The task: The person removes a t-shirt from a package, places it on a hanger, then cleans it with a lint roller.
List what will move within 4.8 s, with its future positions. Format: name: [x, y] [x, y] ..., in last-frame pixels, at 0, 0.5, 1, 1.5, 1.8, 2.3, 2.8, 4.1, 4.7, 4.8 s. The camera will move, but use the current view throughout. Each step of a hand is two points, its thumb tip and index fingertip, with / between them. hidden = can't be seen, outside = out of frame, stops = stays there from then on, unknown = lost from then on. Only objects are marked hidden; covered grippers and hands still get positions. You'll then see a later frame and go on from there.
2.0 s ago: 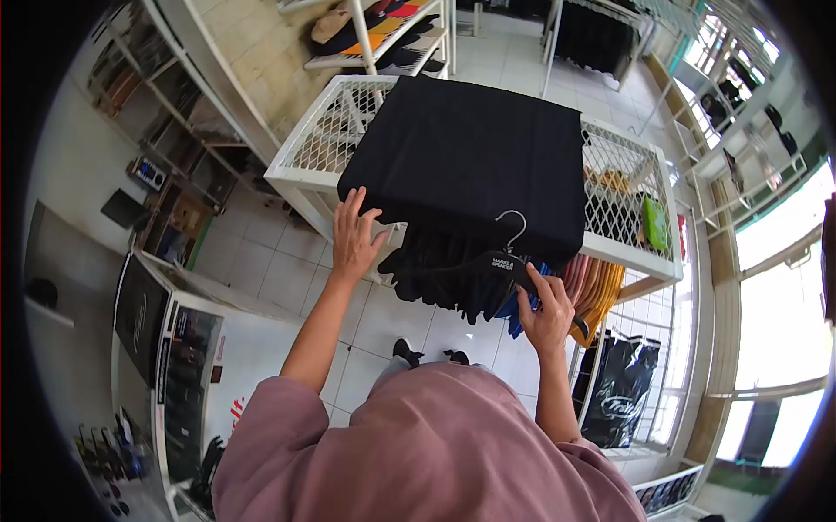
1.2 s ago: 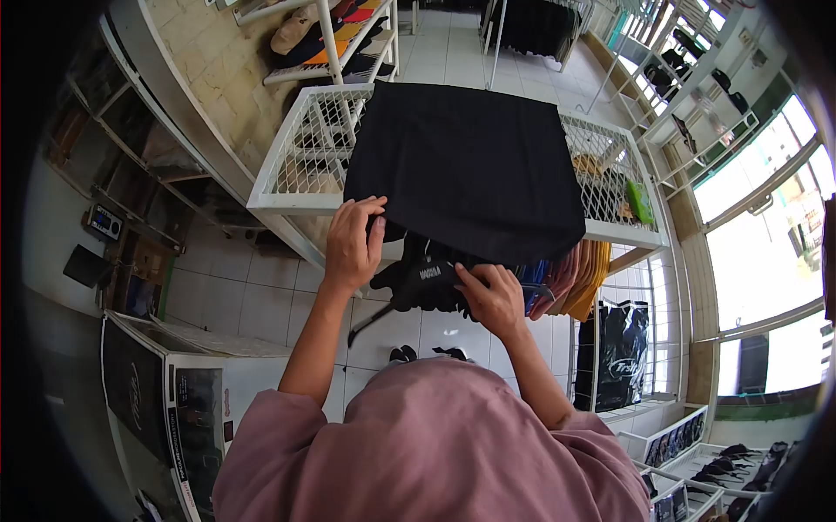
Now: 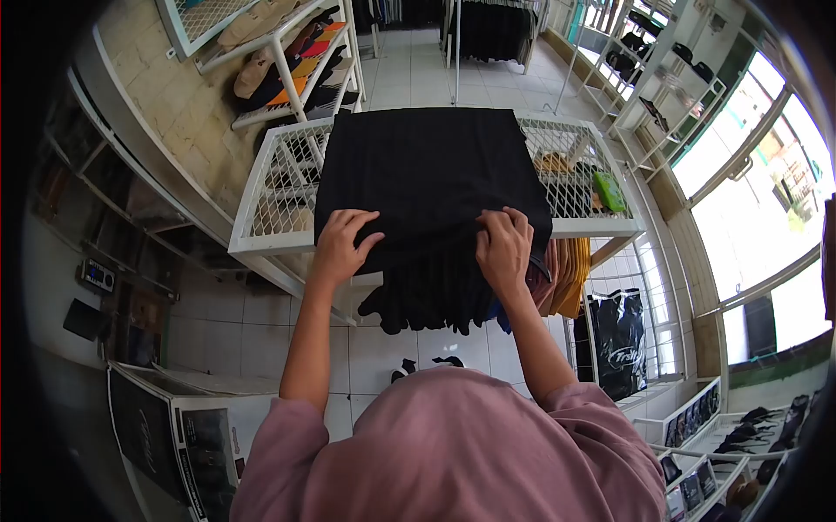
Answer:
left hand: [375, 229]/[370, 217] [375, 223]/[372, 215] [373, 222]/[363, 213] [402, 214]/[385, 215] [399, 214]/[374, 199] [376, 192]/[363, 190] [373, 189]/[362, 174] [391, 215]/[377, 216] [388, 197]/[376, 189] [384, 191]/[373, 189]
right hand: [483, 232]/[485, 217] [541, 229]/[538, 213] [545, 277]/[554, 248] [486, 212]/[495, 215] [490, 209]/[499, 198] [478, 184]/[487, 183] [479, 182]/[493, 164] [479, 206]/[488, 209] [477, 193]/[487, 184] [479, 185]/[489, 179]

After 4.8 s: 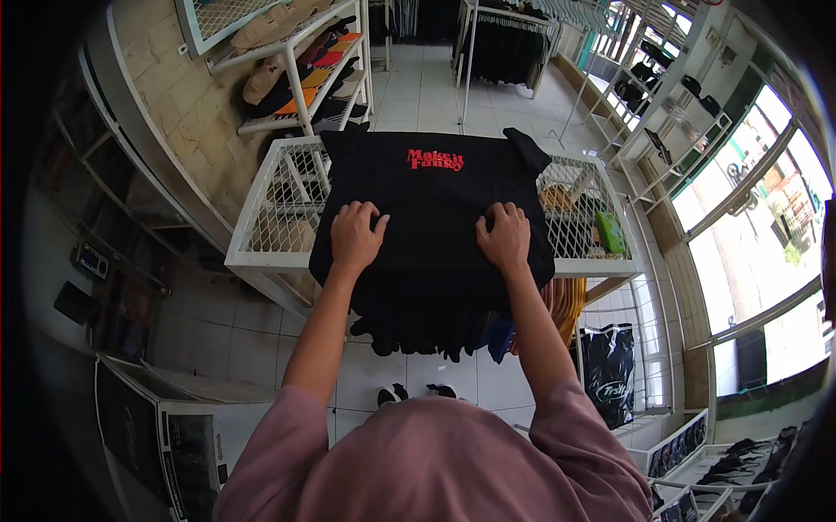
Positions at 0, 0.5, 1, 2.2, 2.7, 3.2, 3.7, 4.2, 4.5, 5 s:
black t-shirt with red print: [432, 213] [433, 212] [433, 213] [435, 227] [430, 220] [424, 221] [419, 210] [445, 220] [524, 284] [527, 315]
black hanger with metal hook: hidden hidden hidden hidden hidden hidden [434, 88] [497, 71] [581, 170] [548, 256]
left hand: [387, 219]/[375, 215] [383, 217]/[373, 201] [348, 275]/[347, 254] [393, 234]/[385, 213] [396, 229]/[384, 209] [393, 228]/[382, 209] [392, 227]/[379, 210] [414, 211]/[405, 184] [529, 174]/[560, 118] [534, 263]/[530, 246]
right hand: [482, 220]/[492, 214] [484, 218]/[503, 197] [513, 280]/[520, 258] [493, 230]/[506, 211] [451, 165]/[454, 162] [436, 154]/[441, 151] [448, 49]/[451, 49] [533, 16]/[536, 8] [640, 104]/[642, 90] [603, 241]/[615, 227]

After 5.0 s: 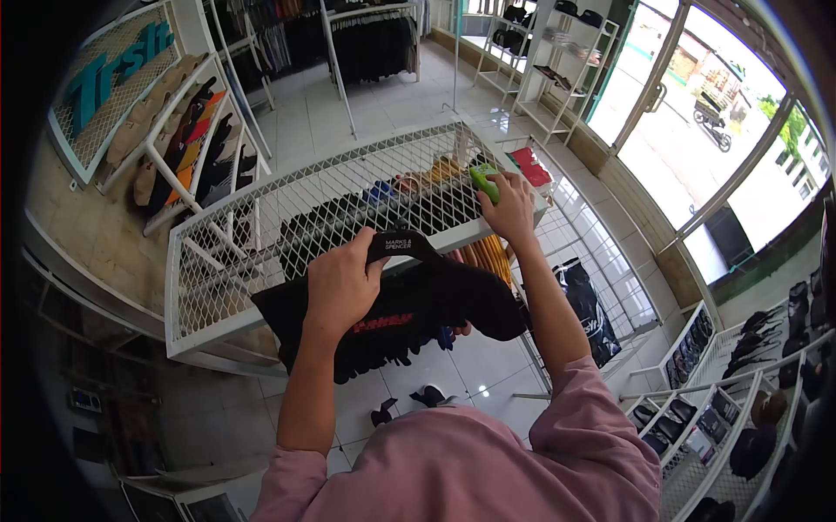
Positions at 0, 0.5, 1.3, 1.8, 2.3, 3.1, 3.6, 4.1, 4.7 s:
black t-shirt with red print: [398, 311] [371, 311] [222, 498] [213, 499] [207, 483] [241, 486] [240, 488] [242, 496] [245, 488]
black hanger with metal hook: [396, 244] [320, 265] [162, 475] [154, 479] [153, 477] [185, 475] [204, 494] [205, 499] [238, 503]
green lint brush: [485, 183] [472, 189] [193, 433] [192, 437] [183, 355] [208, 404] [222, 405] [220, 421] [230, 363]
left hand: [383, 257]/[373, 242] [334, 267]/[301, 268] [162, 475]/[166, 477] [150, 476]/[164, 482] [150, 474]/[163, 478] [185, 473]/[198, 481] [207, 489]/[217, 497] [205, 496]/[221, 505] [242, 512]/[220, 488]
right hand: [482, 196]/[490, 176] [471, 198]/[482, 171] [197, 452]/[170, 418] [203, 448]/[178, 432] [179, 380]/[170, 343] [209, 427]/[188, 388] [223, 425]/[203, 388] [224, 439]/[199, 409] [225, 378]/[212, 343]

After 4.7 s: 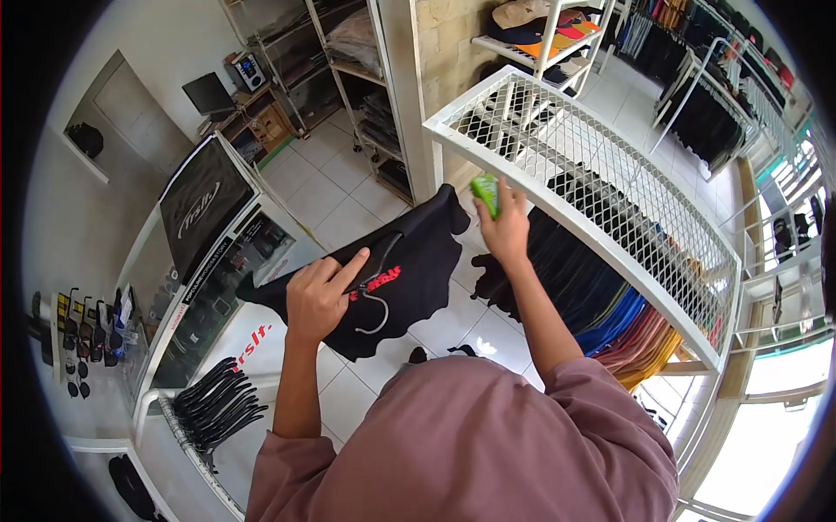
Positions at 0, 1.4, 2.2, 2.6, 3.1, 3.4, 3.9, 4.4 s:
black t-shirt with red print: [385, 277] [384, 268] [395, 287] [373, 285] [361, 256] [352, 292] [350, 297] [364, 283]
black hanger with metal hook: [355, 277] [350, 274] [364, 201] [325, 219] [280, 249] [293, 256] [297, 265] [300, 262]
green lint brush: [487, 194] [481, 199] [434, 244] [401, 253] [474, 192] [414, 208] [441, 201] [460, 204]
left hand: [340, 283]/[365, 250] [337, 279]/[362, 252] [373, 209]/[337, 180] [330, 222]/[334, 224] [280, 242]/[287, 263] [292, 246]/[299, 265] [303, 258]/[303, 285] [309, 258]/[310, 282]
right hand: [476, 198]/[503, 169] [475, 202]/[494, 183] [421, 284]/[423, 246] [396, 274]/[406, 239] [450, 202]/[481, 182] [399, 226]/[413, 184] [424, 212]/[448, 176] [444, 214]/[469, 185]

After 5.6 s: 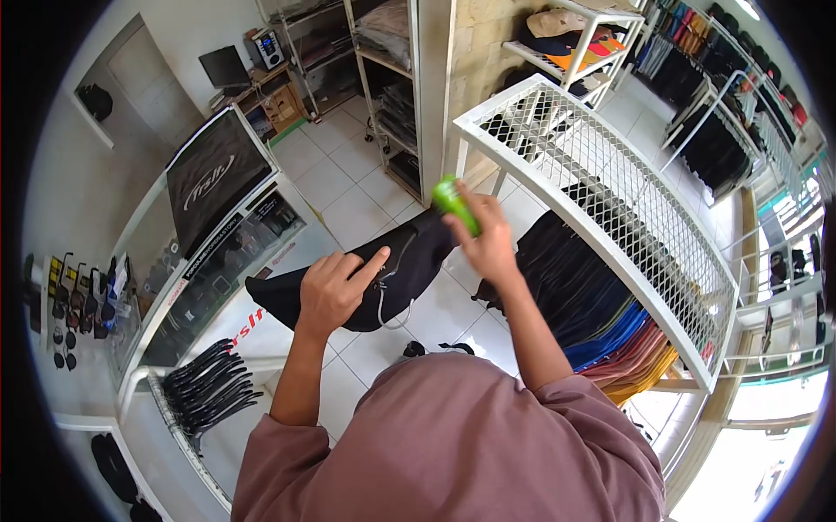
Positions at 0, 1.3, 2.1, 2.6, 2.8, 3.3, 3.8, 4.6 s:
black t-shirt with red print: [379, 278] [447, 265] [479, 250] [480, 226] [498, 214] [510, 237] [519, 248] [536, 266]
black hanger with metal hook: [371, 270] [425, 234] [495, 221] [505, 191] [512, 196] hidden hidden hidden
green lint brush: [455, 205] [628, 205] [632, 214] stops
left hand: [354, 277]/[385, 250] [427, 242]/[430, 223] [496, 237]/[497, 213] [486, 223]/[488, 215] [494, 224]/[499, 219] [511, 223]/[515, 220] [524, 236]/[530, 218] [542, 260]/[550, 243]
right hand: [447, 221]/[460, 183] [620, 206]/[640, 199] [451, 282]/[462, 278] [473, 240]/[482, 239] [493, 232]/[498, 228] [513, 225]/[522, 225] [538, 253]/[552, 244] [547, 266]/[558, 257]

